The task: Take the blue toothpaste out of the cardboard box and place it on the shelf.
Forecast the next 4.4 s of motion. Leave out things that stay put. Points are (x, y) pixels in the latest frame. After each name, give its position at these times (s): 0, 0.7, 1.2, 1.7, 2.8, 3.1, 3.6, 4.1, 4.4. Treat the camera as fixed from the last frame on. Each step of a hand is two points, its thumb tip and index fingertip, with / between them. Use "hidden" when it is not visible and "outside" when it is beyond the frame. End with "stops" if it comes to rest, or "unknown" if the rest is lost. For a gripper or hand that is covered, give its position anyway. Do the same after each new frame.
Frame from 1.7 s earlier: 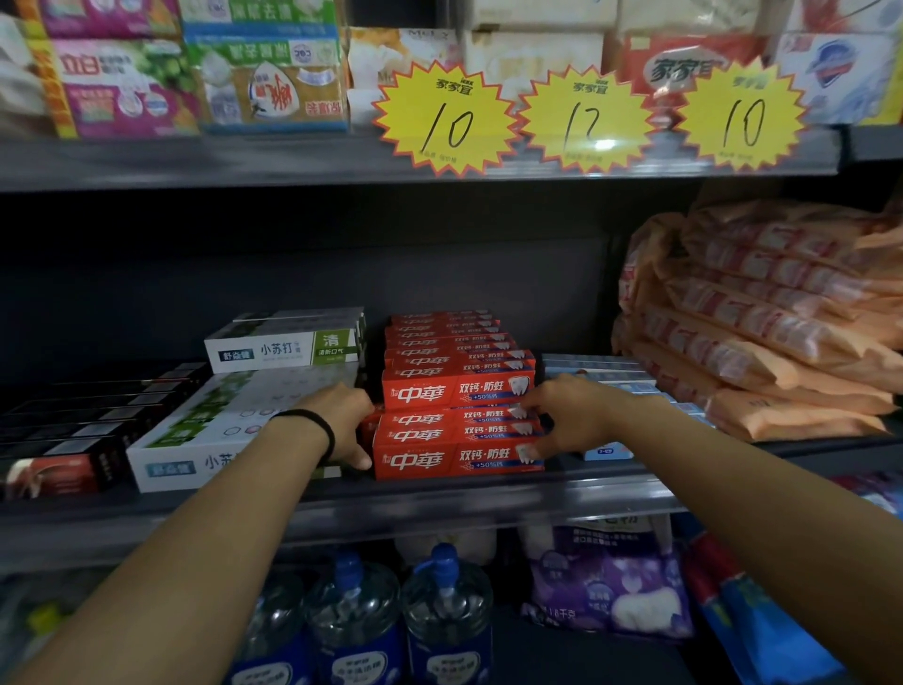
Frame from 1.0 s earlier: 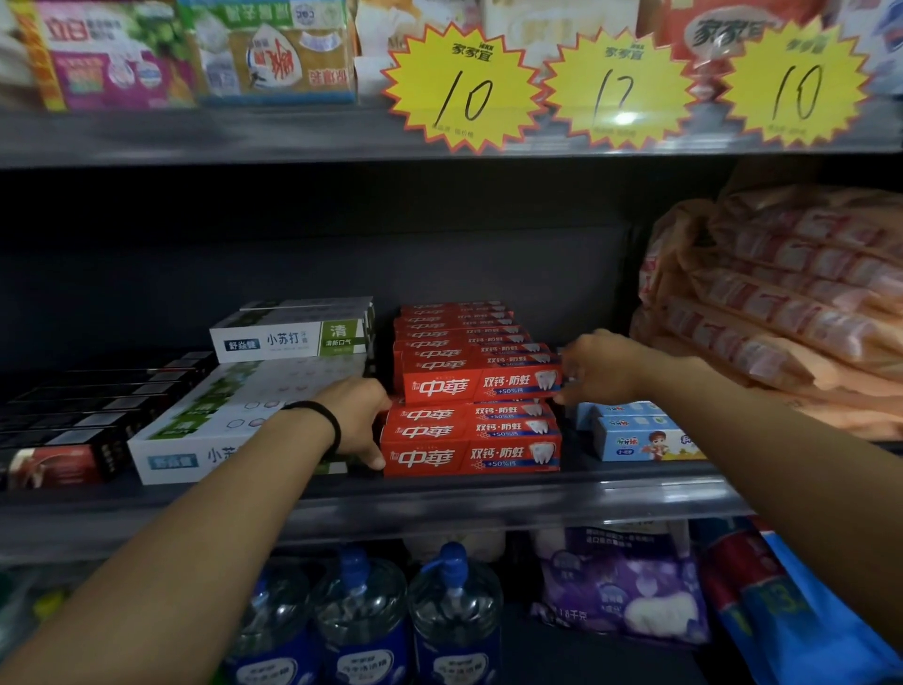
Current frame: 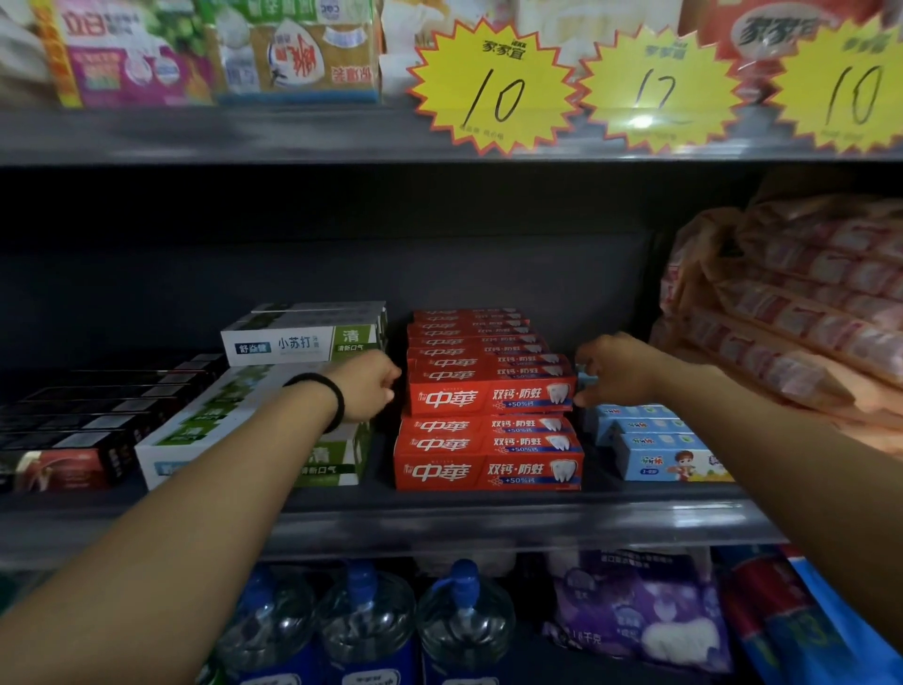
left hand: (392, 394)/(394, 405) (402, 386)/(411, 368) (423, 388)/(428, 379) (386, 349)/(394, 360) (409, 329)/(415, 340) (419, 334)/(425, 346) (400, 406)/(419, 407) (418, 408)/(428, 407) (408, 401)/(417, 405)
right hand: (574, 399)/(573, 369) (573, 401)/(562, 369) (571, 398)/(547, 374) (558, 356)/(552, 342) (528, 328)/(528, 333) (554, 329)/(549, 338) (582, 406)/(557, 389) (556, 393)/(554, 391) (544, 392)/(542, 390)

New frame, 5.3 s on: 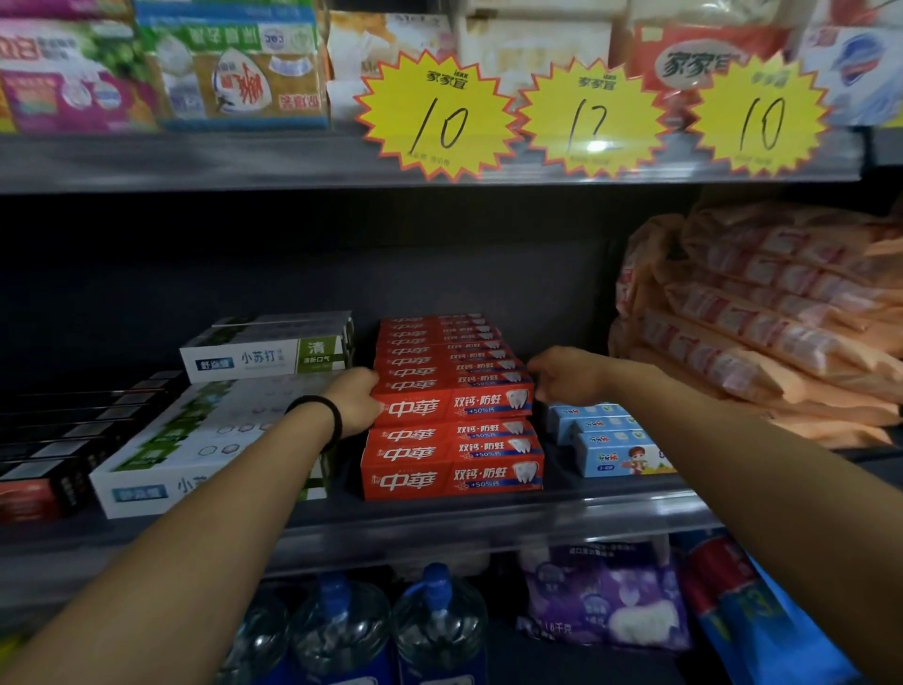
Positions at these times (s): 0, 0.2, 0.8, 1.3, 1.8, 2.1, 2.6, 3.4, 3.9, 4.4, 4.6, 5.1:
left hand: (388, 401)/(395, 401) (386, 401)/(394, 402) (381, 432)/(387, 438) (377, 442)/(381, 446) (368, 492)/(390, 450) (372, 489)/(393, 449) (384, 449)/(394, 431) (381, 413)/(385, 405) (377, 415)/(382, 408) (405, 422)/(417, 410) (471, 460)/(474, 427) (587, 442)/(591, 408)
right hand: (532, 394)/(523, 393) (523, 394)/(520, 392) (540, 442)/(520, 420) (545, 461)/(517, 420) (543, 469)/(513, 409) (541, 473)/(519, 426) (559, 419)/(547, 390) (520, 397)/(513, 383) (521, 399)/(518, 383) (562, 430)/(553, 392) (597, 465)/(581, 405) (693, 444)/(666, 395)

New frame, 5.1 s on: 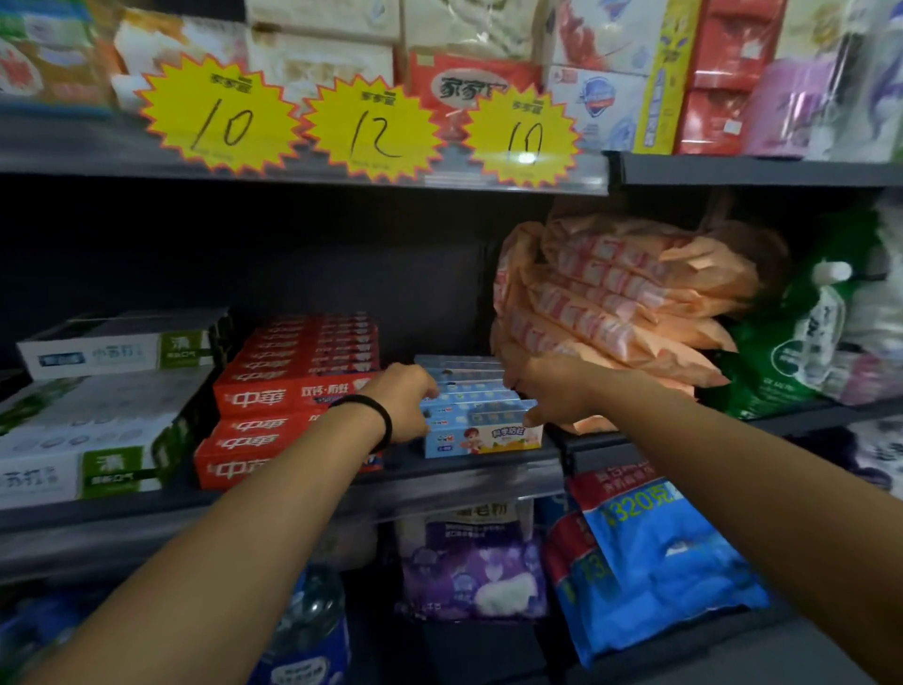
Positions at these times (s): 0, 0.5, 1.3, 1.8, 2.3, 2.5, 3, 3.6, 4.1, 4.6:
left hand: (426, 424)/(437, 395) (439, 421)/(449, 426) (449, 431)/(456, 405) (422, 398)/(427, 403) (421, 398)/(430, 403) (420, 398)/(432, 403) (425, 393)/(430, 396) (432, 391)/(443, 395) (420, 377)/(426, 372) (426, 380)/(424, 382)
right hand: (519, 423)/(505, 382) (522, 425)/(516, 400) (525, 431)/(504, 401) (528, 386)/(509, 393) (538, 384)/(509, 398) (537, 383)/(507, 397) (533, 379)/(506, 394) (534, 380)/(510, 394) (512, 378)/(496, 381) (509, 371)/(494, 378)

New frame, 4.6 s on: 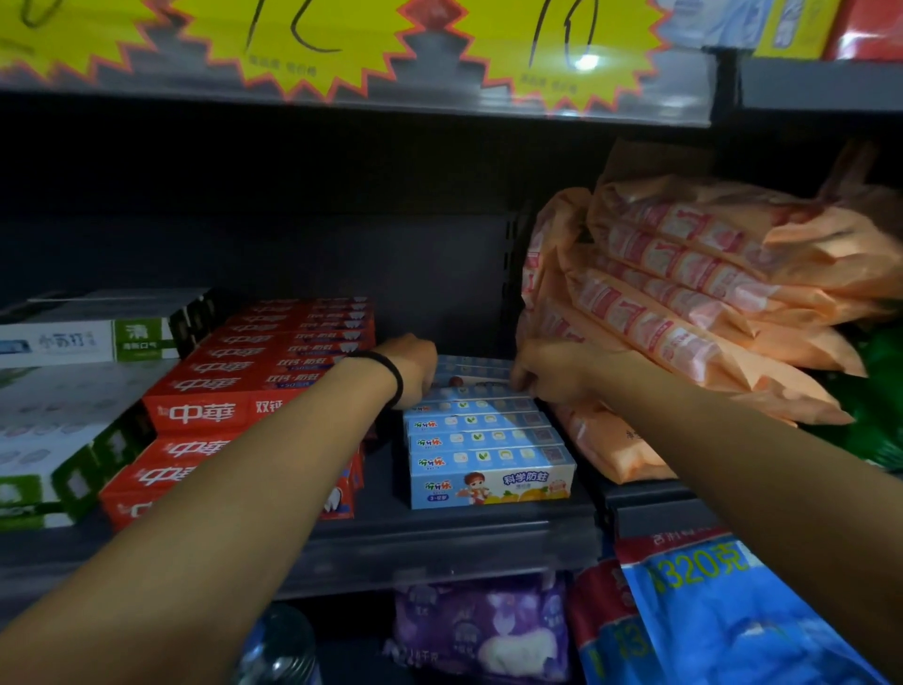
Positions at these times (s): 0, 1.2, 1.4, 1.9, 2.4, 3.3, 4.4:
left hand: (421, 390)/(420, 392) (422, 384)/(434, 363) (422, 387)/(431, 365) (413, 379)/(431, 362) (399, 396)/(418, 379) (399, 415)/(415, 394) outside/(293, 662)
right hand: (531, 383)/(511, 390) (519, 381)/(503, 361) (520, 381)/(497, 361) (519, 376)/(493, 362) (540, 396)/(519, 382) (544, 399)/(524, 388) outside/(386, 614)

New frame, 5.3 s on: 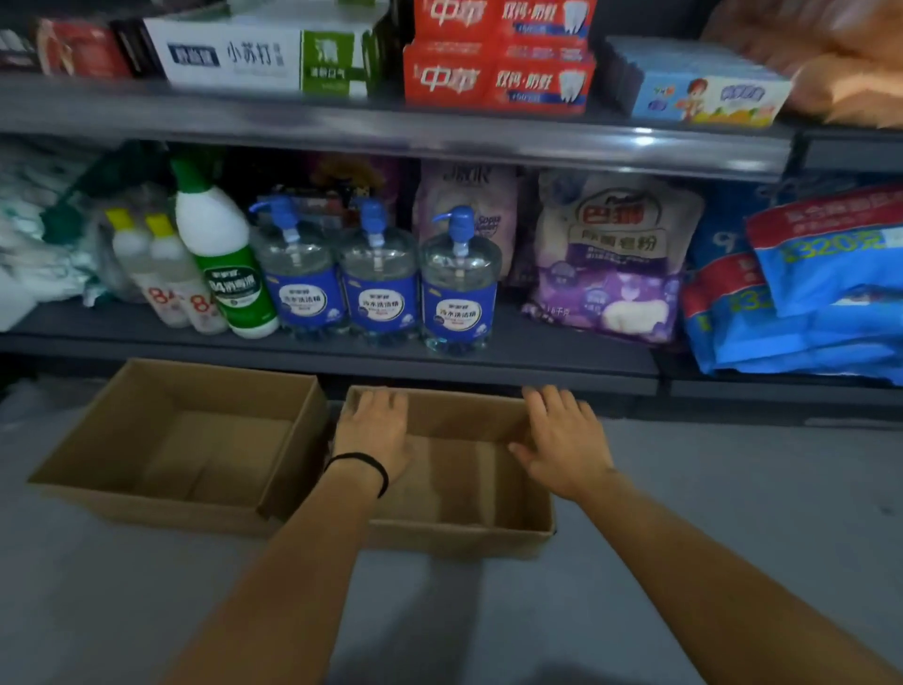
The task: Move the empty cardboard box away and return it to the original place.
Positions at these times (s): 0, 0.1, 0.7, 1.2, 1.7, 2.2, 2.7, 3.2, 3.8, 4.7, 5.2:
empty cardboard box: (451, 469) (451, 469) (434, 473) (434, 467) (526, 449) hidden hidden hidden hidden hidden hidden
left hand: (407, 439)/(399, 395) (391, 446)/(380, 401) (353, 428)/(336, 424) (341, 428)/(339, 436) (405, 377)/(395, 388) outside unknown
right hand: (511, 445)/(526, 393) (513, 449)/(533, 402) (523, 444)/(540, 442) (540, 438)/(540, 446) (674, 454)/(671, 463) unknown

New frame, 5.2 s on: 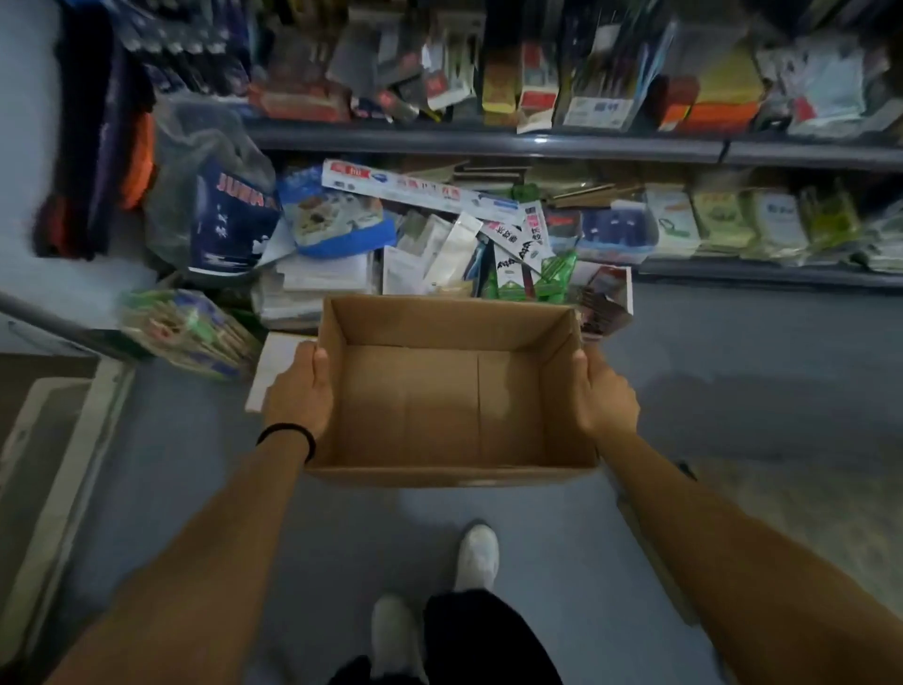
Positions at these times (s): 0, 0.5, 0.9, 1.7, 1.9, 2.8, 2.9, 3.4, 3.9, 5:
empty cardboard box: (451, 391) (416, 332) (415, 330) (418, 253) (418, 253) hidden hidden hidden hidden hidden
left hand: (316, 347)/(314, 353) (354, 320)/(350, 327) (364, 329)/(361, 337) (483, 294)/(486, 261) (594, 312)/(598, 269) unknown
right hand: (583, 349)/(585, 347) (510, 333)/(515, 332) (506, 344)/(511, 345) (529, 312)/(568, 282) (666, 335)/(736, 304) unknown

